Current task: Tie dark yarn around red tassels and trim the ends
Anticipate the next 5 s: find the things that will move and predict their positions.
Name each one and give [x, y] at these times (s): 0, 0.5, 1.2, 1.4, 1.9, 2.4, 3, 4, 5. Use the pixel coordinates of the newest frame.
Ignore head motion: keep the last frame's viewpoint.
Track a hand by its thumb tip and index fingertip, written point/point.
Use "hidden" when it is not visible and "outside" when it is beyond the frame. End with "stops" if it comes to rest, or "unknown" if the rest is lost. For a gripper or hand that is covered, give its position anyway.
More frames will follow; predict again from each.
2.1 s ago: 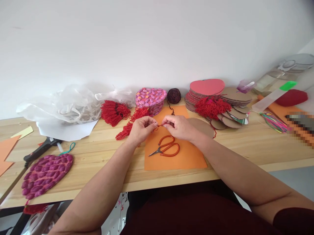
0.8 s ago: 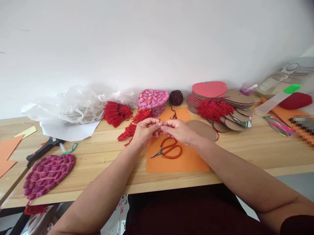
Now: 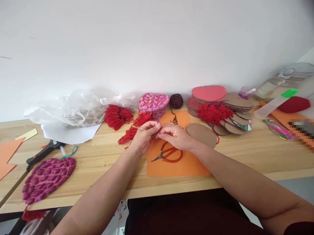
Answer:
orange-handled scissors: [168, 153] [168, 153] [167, 154] [166, 154] [163, 135] [164, 135] [165, 133] [165, 136] [166, 142]
left hand: [162, 126]/[158, 127] [157, 124]/[156, 123] [150, 119]/[149, 120] [150, 119]/[149, 120] [149, 117]/[148, 119] [153, 119]/[151, 121] [157, 120]/[155, 123] [155, 119]/[154, 121] [148, 115]/[148, 119]
right hand: [158, 135]/[157, 139] [158, 135]/[158, 137] [171, 153]/[169, 151] [171, 152]/[171, 153] [158, 133]/[160, 143] [159, 127]/[159, 144] [162, 123]/[162, 140] [161, 124]/[160, 143] [169, 146]/[175, 147]

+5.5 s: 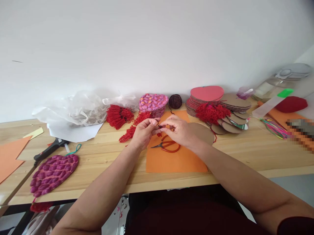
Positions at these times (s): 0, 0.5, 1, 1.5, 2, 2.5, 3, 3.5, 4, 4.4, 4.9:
red yarn tassel: [166, 128] [159, 127] [154, 134] [153, 141] [163, 138] [161, 139] [158, 145] [156, 140] [130, 117] [121, 114] hidden
left hand: [158, 121]/[157, 123] [145, 120]/[142, 123] unknown
right hand: [162, 128]/[160, 127] [164, 122]/[166, 124] [159, 133]/[160, 132] [157, 137]/[155, 140] [164, 127]/[159, 129] [162, 129]/[158, 130] [158, 138]/[153, 141] [160, 134]/[154, 138] [161, 130]/[157, 131] [160, 134]/[156, 136] [158, 133]/[157, 136]

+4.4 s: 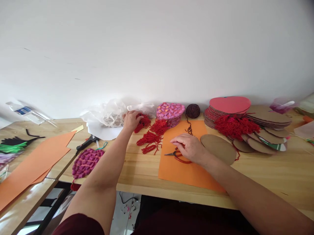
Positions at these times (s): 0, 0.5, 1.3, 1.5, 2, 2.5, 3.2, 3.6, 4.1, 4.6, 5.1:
left hand: [142, 115]/[142, 114] [129, 111]/[133, 114] [130, 123]/[131, 121] [130, 123]/[131, 121] [131, 122]/[132, 120] [132, 122]/[132, 120] [133, 122]/[133, 120] [135, 122]/[135, 120] [132, 122]/[134, 120] [132, 122]/[133, 119] [151, 137]/[151, 130]

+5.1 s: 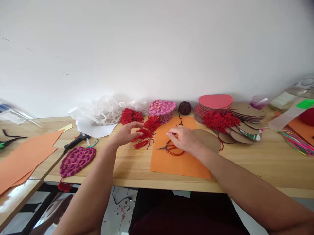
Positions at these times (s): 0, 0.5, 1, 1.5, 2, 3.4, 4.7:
red yarn tassel: [142, 144] [142, 144] [142, 144] [142, 144] [142, 144] [165, 131] [168, 131]
left hand: [143, 132]/[144, 126] [148, 122]/[146, 118] [142, 121]/[142, 116] [145, 126]/[144, 128] [140, 137]/[140, 135] [166, 129]/[168, 129] [166, 130]/[166, 127]
right hand: [168, 134]/[171, 139] [172, 131]/[174, 134] [173, 133]/[173, 133] [173, 134]/[173, 133] [172, 135]/[172, 133] [164, 132]/[161, 130] [168, 128]/[164, 127]

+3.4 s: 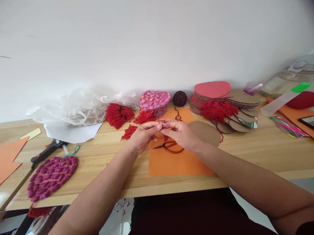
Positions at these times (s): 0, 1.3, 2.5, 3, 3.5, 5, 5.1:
red yarn tassel: [162, 129] [166, 129] [165, 139] [163, 130] [167, 126] stops
left hand: [163, 126]/[164, 125] [163, 128]/[162, 123] [162, 126]/[158, 128] [157, 118]/[166, 121] [169, 131]/[171, 134] [164, 125]/[167, 130] [165, 127]/[166, 133]
right hand: [160, 130]/[156, 127] [165, 125]/[160, 124] [158, 136]/[158, 140] [161, 129]/[157, 129] [166, 122]/[164, 123] stops

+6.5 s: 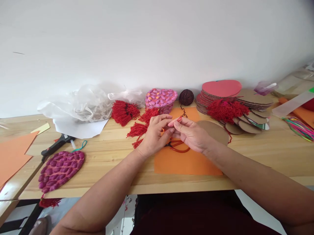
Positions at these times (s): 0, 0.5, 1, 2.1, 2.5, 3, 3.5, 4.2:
red yarn tassel: [178, 121] [178, 120] [180, 120] [176, 123] [177, 123] [174, 129] [160, 125] [157, 127]
left hand: [172, 129]/[175, 124] [169, 125]/[172, 130] [168, 128]/[170, 135] [178, 131]/[172, 136] [176, 128]/[175, 129] [177, 131]/[176, 134] [166, 124]/[166, 126] [162, 121]/[162, 123]
right hand: [174, 122]/[172, 126] [176, 119]/[172, 123] [183, 116]/[178, 119] [177, 122]/[174, 126] [179, 117]/[176, 120] [178, 118]/[175, 120] [191, 103]/[186, 106] [180, 119]/[179, 117]

